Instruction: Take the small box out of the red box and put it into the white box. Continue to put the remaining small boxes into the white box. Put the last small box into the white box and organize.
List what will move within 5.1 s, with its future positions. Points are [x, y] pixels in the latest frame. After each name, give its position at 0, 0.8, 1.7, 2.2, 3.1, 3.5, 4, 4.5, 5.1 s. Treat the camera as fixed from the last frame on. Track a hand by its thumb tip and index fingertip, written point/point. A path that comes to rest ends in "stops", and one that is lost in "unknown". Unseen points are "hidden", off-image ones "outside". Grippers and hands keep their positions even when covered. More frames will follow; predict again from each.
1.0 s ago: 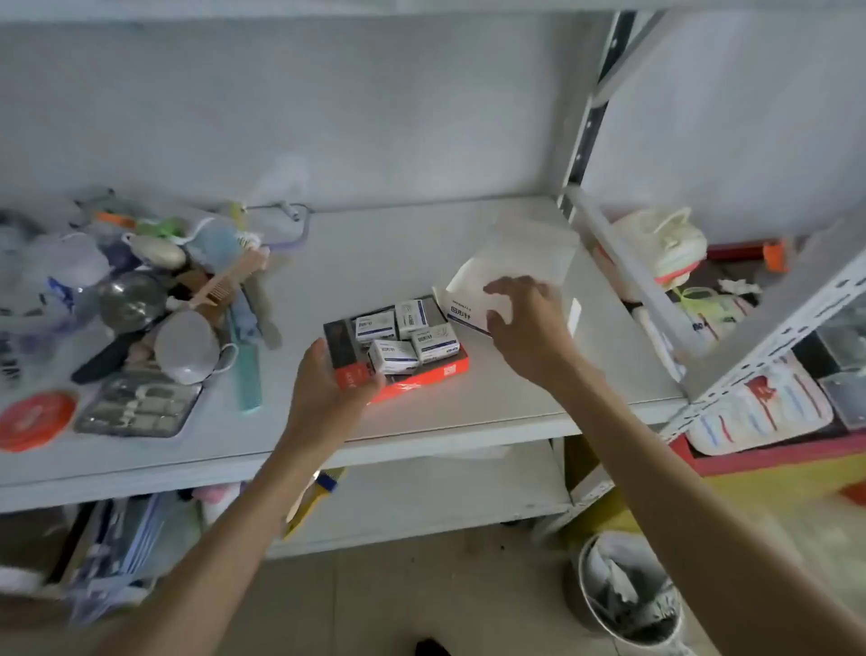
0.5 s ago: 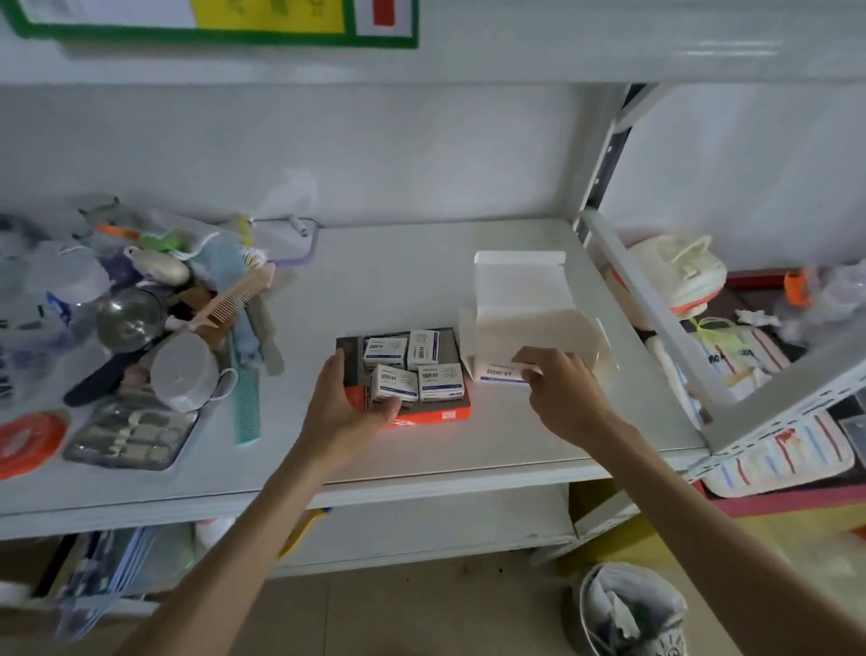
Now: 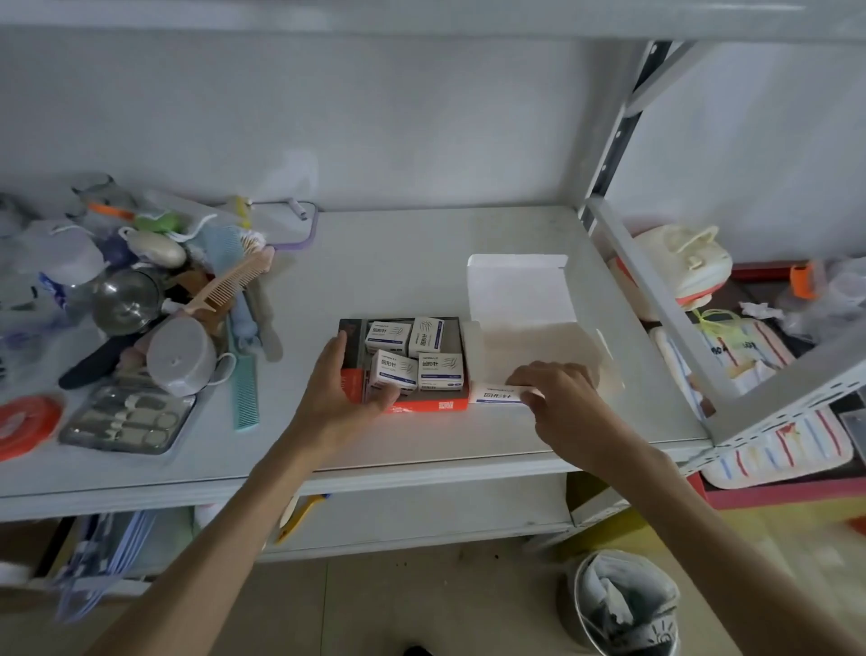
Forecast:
small white box with blue stripe: [395, 369] [411, 317] [515, 385] [505, 384] stops
small white box with blue stripe: [440, 371] [500, 321] [546, 372] [537, 369] stops
small white box with blue stripe: [387, 335] [387, 335] [387, 335] [387, 335] [503, 314] [520, 360] [500, 358] stops
small white box with blue stripe: [426, 334] [426, 334] [426, 334] [426, 334] [559, 312] [551, 350] [528, 346] stops
small red and white box: hidden [425, 353] [425, 353] [425, 353] [425, 353] [425, 353] [425, 353] [425, 353] [409, 368]
left hand: [399, 389]/[365, 333] [418, 333]/[416, 294] [521, 394]/[504, 378] [396, 285]/[410, 265] [504, 326]/[518, 294] [526, 355]/[528, 326] [551, 411]/[523, 353] [539, 353]/[513, 296] [388, 414]/[385, 357]
right hand: [529, 395]/[505, 382] [494, 339]/[494, 301] [539, 403]/[510, 354] [491, 302]/[454, 291] [554, 338]/[548, 300] [554, 356]/[534, 335] [547, 368]/[547, 350] [529, 324]/[524, 308] [398, 359]/[401, 348]

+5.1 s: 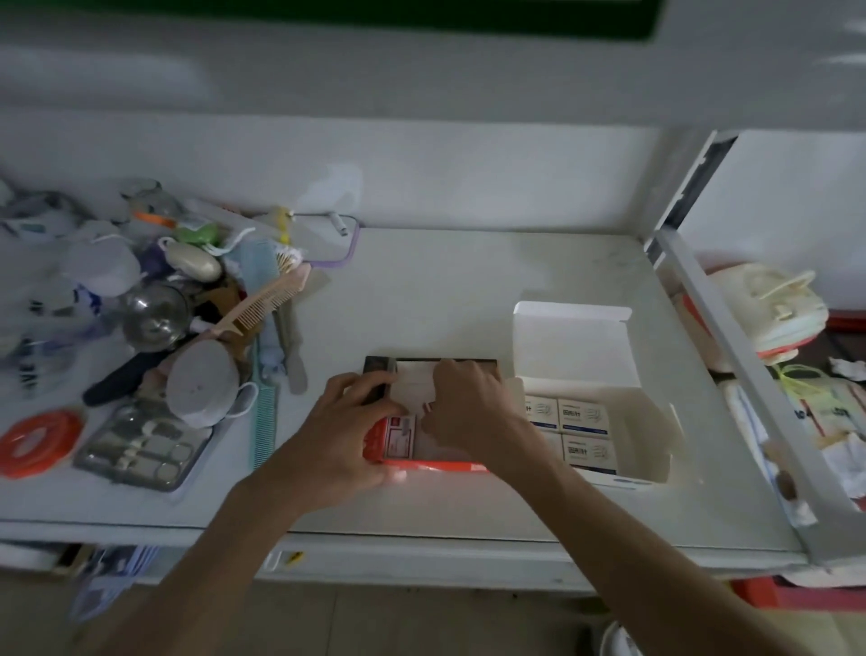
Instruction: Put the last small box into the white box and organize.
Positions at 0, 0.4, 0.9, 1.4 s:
left hand: [414, 478]/[416, 408] [413, 474]/[408, 409] [422, 465]/[378, 365] [426, 449]/[379, 366]
right hand: [430, 412]/[434, 400] [406, 424]/[435, 409] [618, 363]/[654, 327] [645, 430]/[632, 450]

